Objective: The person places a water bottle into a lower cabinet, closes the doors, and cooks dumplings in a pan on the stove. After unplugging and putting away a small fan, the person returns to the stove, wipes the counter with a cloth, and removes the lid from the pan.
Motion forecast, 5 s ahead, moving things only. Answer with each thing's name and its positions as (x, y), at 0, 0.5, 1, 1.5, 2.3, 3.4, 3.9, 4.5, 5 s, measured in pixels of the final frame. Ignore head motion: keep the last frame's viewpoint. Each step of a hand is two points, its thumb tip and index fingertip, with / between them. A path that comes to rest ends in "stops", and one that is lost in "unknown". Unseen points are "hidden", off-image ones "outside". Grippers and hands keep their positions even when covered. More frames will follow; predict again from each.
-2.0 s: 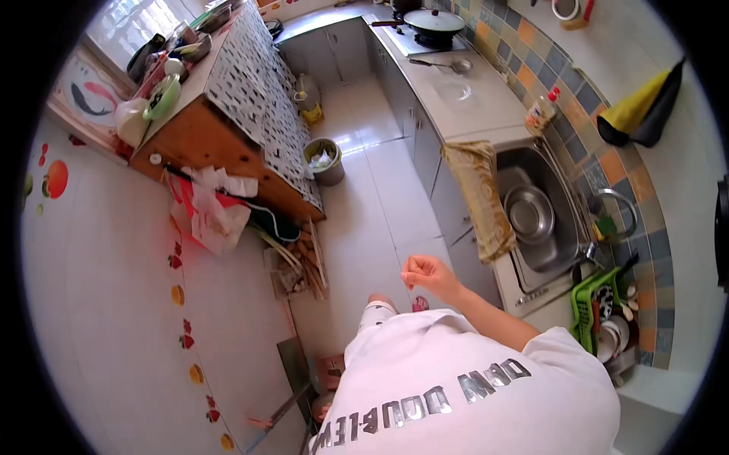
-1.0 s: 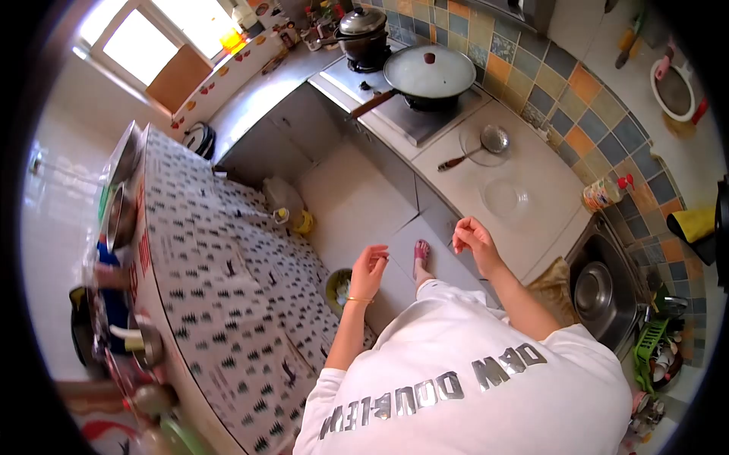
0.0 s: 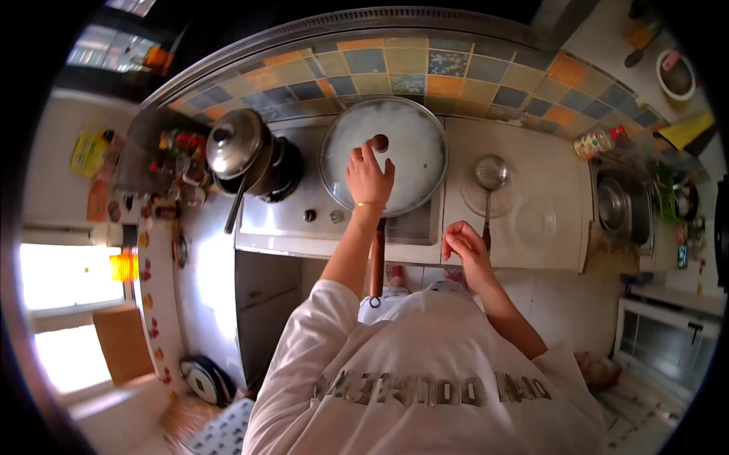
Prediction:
glass pan lid: (383, 156) (386, 153) (345, 126) (316, 130) (358, 128) (342, 133) (330, 199) (324, 239) (273, 247)
metal skimmer with wooden handle: (489, 196) (489, 196) (489, 196) (489, 196) (489, 196) (489, 196) (491, 195) (503, 198) (447, 176)
left hand: (388, 161)/(373, 143) (389, 140)/(372, 133) (315, 122)/(319, 128) (300, 137)/(310, 128) (332, 114)/(345, 121) (339, 133)/(342, 131) (328, 187)/(340, 203) (316, 229)/(331, 241) (257, 239)/(271, 244)
right hand: (450, 235)/(448, 237) (471, 270)/(468, 271) (470, 265)/(467, 266) (474, 264)/(471, 267) (490, 271)/(488, 272) (492, 251)/(495, 246) (482, 234)/(494, 231) (498, 238)/(496, 246) (491, 228)/(493, 209)

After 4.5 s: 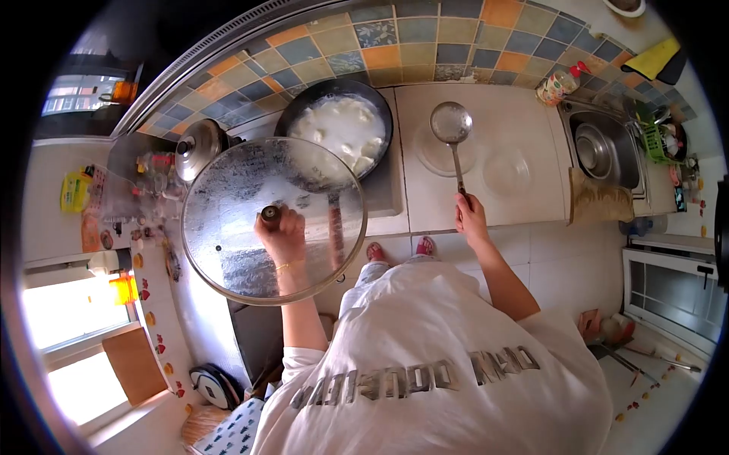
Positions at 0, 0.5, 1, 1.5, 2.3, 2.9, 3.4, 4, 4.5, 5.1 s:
glass pan lid: (275, 221) (228, 238) (212, 251) (208, 254) (211, 246) (214, 246) (216, 244) (218, 248) stops
metal skimmer with wooden handle: (456, 152) (375, 137) (346, 175) (315, 160) (361, 132) (322, 174) (357, 146) (319, 161) (357, 151) (328, 117)
left hand: (260, 212)/(275, 220) (213, 230)/(226, 232) (200, 244)/(209, 244) (196, 248)/(204, 246) (200, 239)/(209, 236) (203, 239)/(211, 235) (205, 236)/(213, 232) (207, 241)/(215, 237) stops
right hand: (458, 194)/(458, 203) (427, 178)/(426, 158) (390, 186)/(379, 168) (347, 178)/(345, 162) (382, 151)/(383, 154) (346, 189)/(347, 192) (381, 165)/(381, 169) (342, 179)/(342, 183) (378, 174)/(379, 177) (363, 193)/(363, 162)

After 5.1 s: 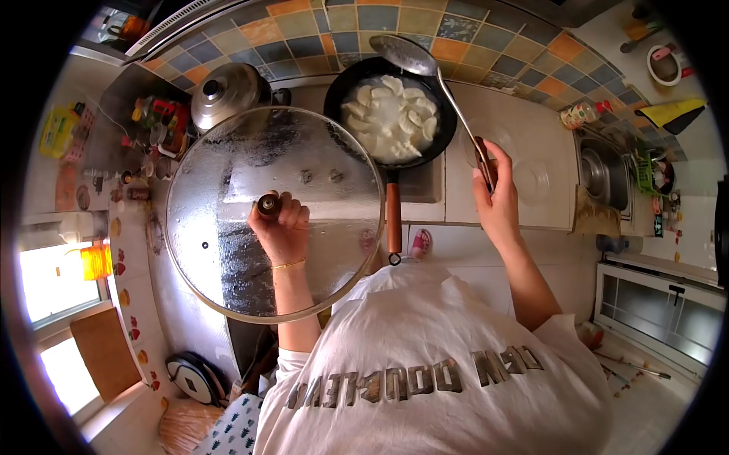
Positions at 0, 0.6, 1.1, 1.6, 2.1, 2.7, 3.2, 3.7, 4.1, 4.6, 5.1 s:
glass pan lid: (273, 214) (279, 210) (282, 206) (284, 206) (282, 201) (288, 171) (360, 85) (401, 104) (396, 109) (392, 112) (390, 111)
metal skimmer with wooden handle: (447, 93) (457, 93) (460, 95) (439, 125) (491, 166) (483, 167) (485, 159) stops
left hand: (256, 202)/(274, 199) (264, 197)/(283, 196) (268, 192)/(286, 194) (272, 193)/(291, 194) (271, 187)/(291, 186) (282, 152)/(302, 161) (338, 75)/(340, 81) (399, 84)/(379, 80) (403, 92)/(384, 83) (403, 98)/(385, 88) (400, 102)/(379, 86)
right hand: (476, 176)/(485, 147) (481, 180)/(496, 155) (484, 185)/(499, 158) (470, 194)/(470, 179) (492, 199)/(490, 197) (480, 199)/(479, 198) (480, 201)/(481, 204) (487, 214)/(498, 201) (489, 216)/(498, 204) (493, 216)/(500, 204) (487, 211)/(494, 198)

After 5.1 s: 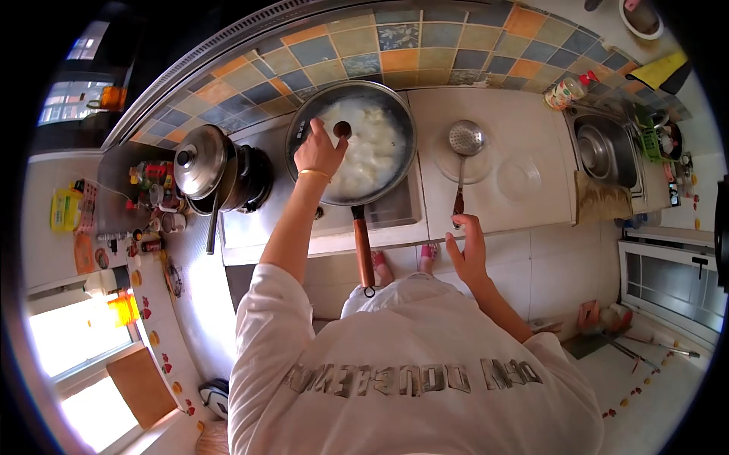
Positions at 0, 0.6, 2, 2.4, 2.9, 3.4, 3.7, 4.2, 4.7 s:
steel pot lid with black knob: (199, 162) (199, 162) (199, 162) (197, 163) (192, 157) (160, 225) (183, 257) stops
left hand: (345, 140)/(321, 128) (318, 276)/(305, 266) (186, 245)/(178, 237) (182, 176)/(168, 163) (168, 165)/(164, 157) (162, 239)/(164, 230) (188, 267)/(191, 261) (190, 265)/(192, 263) (207, 256)/(207, 254)
right hand: (449, 236)/(457, 221) (378, 250)/(375, 232) (261, 267)/(258, 253) (253, 265)/(251, 251) (233, 262)/(232, 249) (188, 256)/(182, 245) (177, 262)/(172, 253) (185, 268)/(179, 255) (203, 278)/(197, 263)

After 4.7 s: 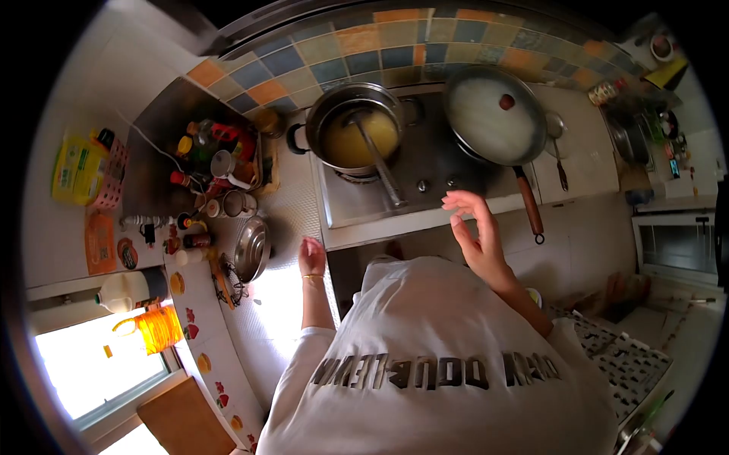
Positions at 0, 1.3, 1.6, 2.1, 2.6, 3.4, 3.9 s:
yellow-brown cloth: (633, 175) (633, 175) (633, 175) (633, 175) (643, 176) (656, 216) (628, 275)
left hand: (302, 241)/(303, 238) (638, 223)/(639, 222) (639, 200)/(638, 199) (611, 187)/(609, 186) (635, 180)/(630, 178) (659, 217)/(655, 208) (619, 274)/(617, 273)
right hand: (454, 218)/(453, 195) (649, 257)/(652, 253) (664, 227)/(666, 224) (669, 210)/(670, 206) (672, 202)/(673, 196) (662, 220)/(655, 218) (636, 273)/(627, 277)

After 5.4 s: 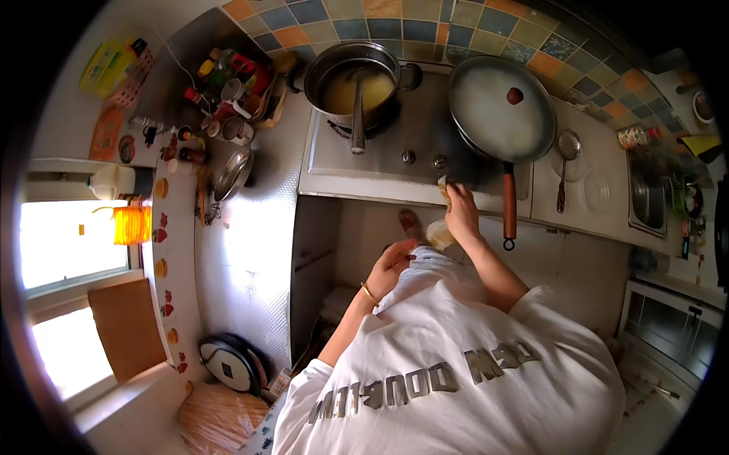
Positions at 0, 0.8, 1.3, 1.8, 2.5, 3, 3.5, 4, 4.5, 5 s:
yellow-brown cloth: (444, 214) (438, 139) (444, 158) (451, 185) (388, 214) (395, 220) (400, 220) (452, 244) (579, 263) (602, 254)
left hand: (408, 262)/(413, 243) (393, 237)/(403, 221) (389, 226)/(402, 222) (381, 232)/(393, 230) (384, 221)/(388, 214) (387, 224)/(391, 212) (391, 222)/(394, 209) (450, 219)/(456, 204) (524, 108)/(515, 85) (522, 101)/(508, 88)
right hand: (451, 205)/(448, 185) (416, 131)/(426, 116) (438, 137)/(440, 136) (463, 175)/(469, 172) (436, 158)/(441, 171) (434, 160)/(441, 168) (423, 172)/(430, 187) (472, 221)/(457, 216) (600, 247)/(587, 246) (616, 239)/(604, 237)

